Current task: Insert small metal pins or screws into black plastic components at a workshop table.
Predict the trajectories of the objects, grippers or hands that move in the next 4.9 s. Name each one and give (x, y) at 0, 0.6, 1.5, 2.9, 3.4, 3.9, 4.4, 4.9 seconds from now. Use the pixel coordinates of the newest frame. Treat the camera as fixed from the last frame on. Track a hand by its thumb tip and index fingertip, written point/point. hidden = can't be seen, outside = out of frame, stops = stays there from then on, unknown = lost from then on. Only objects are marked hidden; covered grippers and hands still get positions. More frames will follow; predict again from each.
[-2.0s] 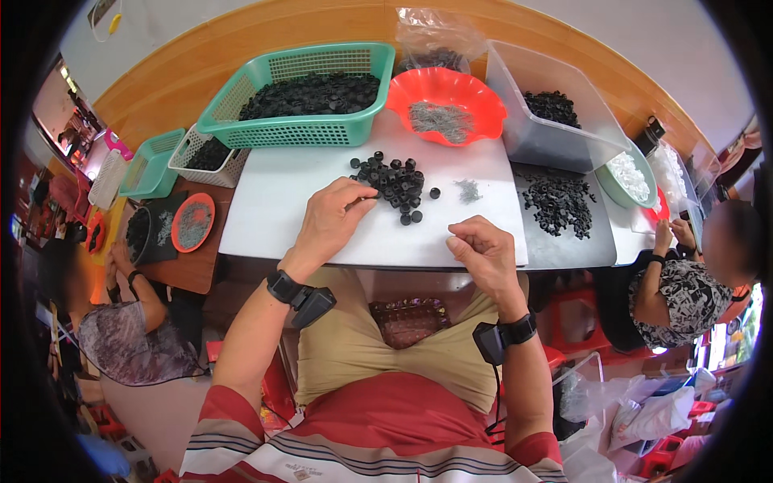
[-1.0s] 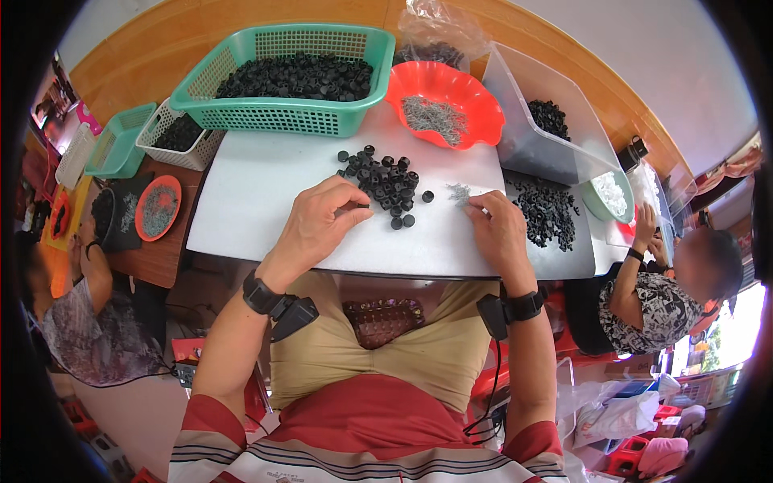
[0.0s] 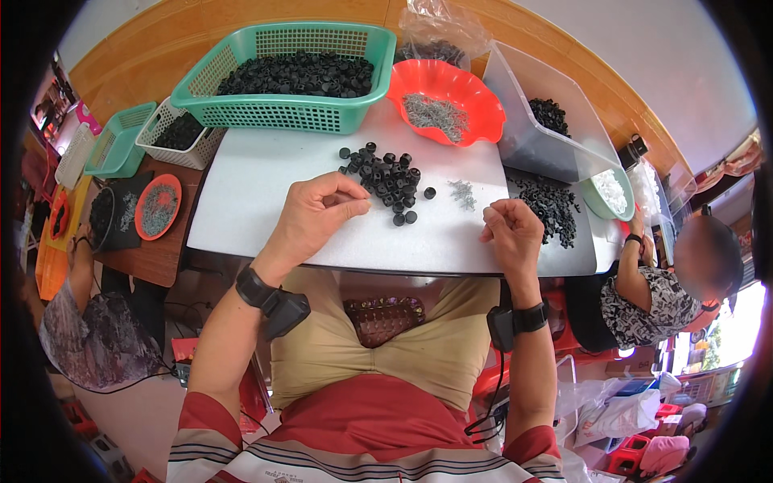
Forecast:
small black plastic insert: (367, 199) (368, 204) (403, 249) (413, 264) (417, 260) (413, 253) (409, 251) (416, 250)
small metal pin: hidden (468, 228) (410, 254) (418, 258) (420, 254) (417, 247) stops
left hand: (364, 209)/(363, 199) (365, 215)/(373, 200) (397, 257)/(405, 242) (412, 274)/(415, 259) (408, 262)/(412, 254) (408, 258)/(411, 250) (401, 255)/(405, 244) (401, 252)/(409, 242)
right hand: (486, 211)/(487, 206) (469, 232)/(465, 222) (412, 263)/(410, 256) (421, 269)/(418, 260) (424, 269)/(427, 245) (438, 203)/(439, 184) (434, 223)/(436, 202) (417, 264)/(423, 245)

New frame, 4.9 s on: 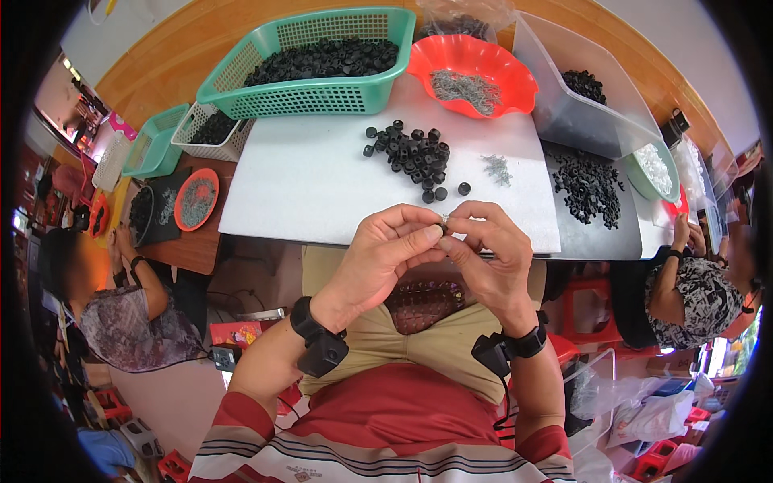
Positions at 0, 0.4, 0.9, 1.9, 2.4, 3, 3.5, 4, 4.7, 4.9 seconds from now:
small black plastic insert: (443, 228) (446, 231) (452, 231) (511, 230) (520, 233) (517, 236) (511, 239) (497, 241) (488, 244) (486, 246)
small metal pin: (444, 220) (444, 222) (449, 223) (503, 224) (513, 226) (510, 229) (503, 234) (487, 236) hidden hidden
round black plastic cap: (464, 188) (464, 188) (464, 188) (470, 200) (473, 206) (473, 223) (473, 223) (475, 230) (480, 237) (480, 239)
left hand: (427, 230)/(437, 220) (429, 227)/(440, 219) (433, 228)/(446, 213) (462, 200)/(466, 186) (475, 214)/(478, 197) (475, 233)/(480, 218) (460, 218)/(472, 208) (460, 222)/(474, 213) (463, 233)/(477, 221) (464, 235)/(477, 223)
right hand: (445, 243)/(450, 222) (447, 240)/(453, 223) (448, 242)/(457, 222) (505, 237)/(513, 223) (515, 239)/(521, 226) (515, 243)/(518, 228) (507, 247)/(511, 232) (490, 249)/(500, 233) (482, 252)/(494, 232) (481, 252)/(493, 233)

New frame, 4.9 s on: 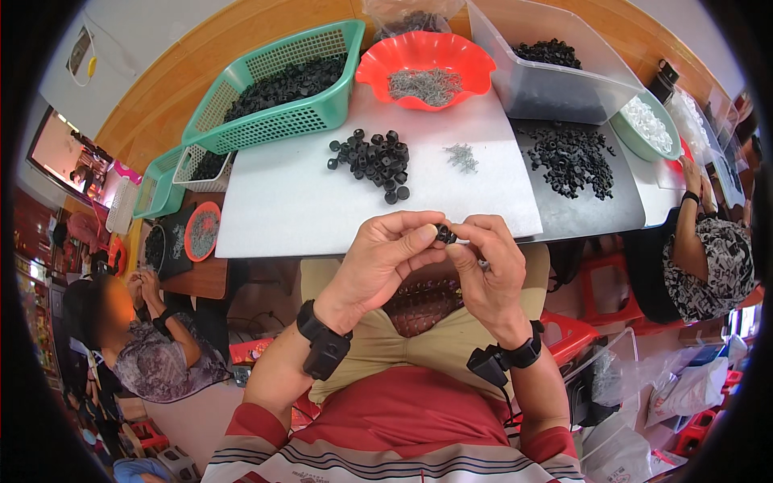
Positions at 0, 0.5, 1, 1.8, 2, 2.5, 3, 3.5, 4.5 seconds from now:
round black plastic cap: (442, 232) (447, 235) (448, 237) (450, 244) (452, 244) (454, 250) (456, 255) (457, 260) (458, 265)
left hand: (425, 230)/(440, 216) (431, 235)/(445, 222) (433, 240)/(446, 223) (433, 241)/(447, 234) (434, 241)/(447, 236) (438, 247)/(450, 241) (444, 253)/(453, 247) (448, 257)/(457, 249) (450, 263)/(458, 253)
right hand: (448, 246)/(455, 224) (451, 250)/(457, 227) (452, 251)/(459, 229) (451, 254)/(461, 236) (454, 254)/(461, 236) (460, 257)/(463, 242) (466, 261)/(463, 247) (466, 267)/(464, 252) (453, 274)/(462, 252)

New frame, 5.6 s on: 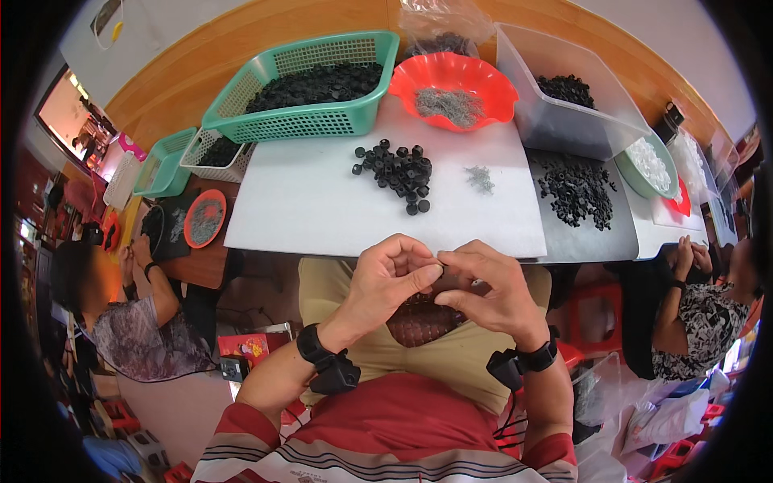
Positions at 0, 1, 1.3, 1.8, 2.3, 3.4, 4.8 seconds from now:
left hand: (434, 270)/(430, 257) (298, 91)/(293, 78) (325, 149)/(322, 137) (351, 188)/(351, 177) (354, 189)/(354, 181) (364, 188)/(362, 189) (365, 186)/(364, 189)
right hand: (444, 287)/(443, 264) (468, 233)/(468, 223) (471, 231)/(470, 223) (472, 231)/(471, 223) (472, 231)/(471, 222) (492, 221)/(491, 217) (489, 218)/(491, 210)

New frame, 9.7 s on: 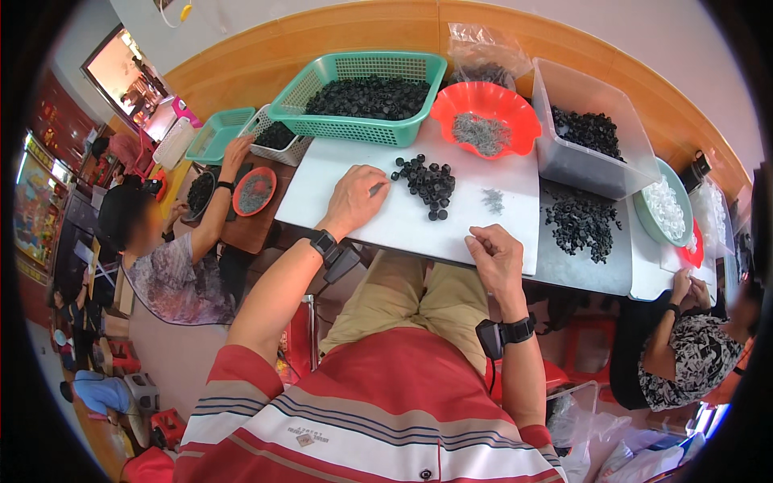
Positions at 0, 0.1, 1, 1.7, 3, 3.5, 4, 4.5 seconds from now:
left hand: (385, 187)/(385, 183) (385, 187)/(384, 183) (386, 190)/(386, 185) (389, 191)/(389, 185) (391, 190)/(391, 185) (387, 189)/(389, 182) (405, 214)/(414, 213) (416, 213)/(420, 209)
right hand: (470, 240)/(472, 232) (469, 241)/(471, 232) (468, 244)/(469, 237) (435, 216)/(436, 206) (422, 207)/(423, 196) (422, 214)/(421, 210) (422, 226)/(421, 217) (500, 215)/(505, 205)

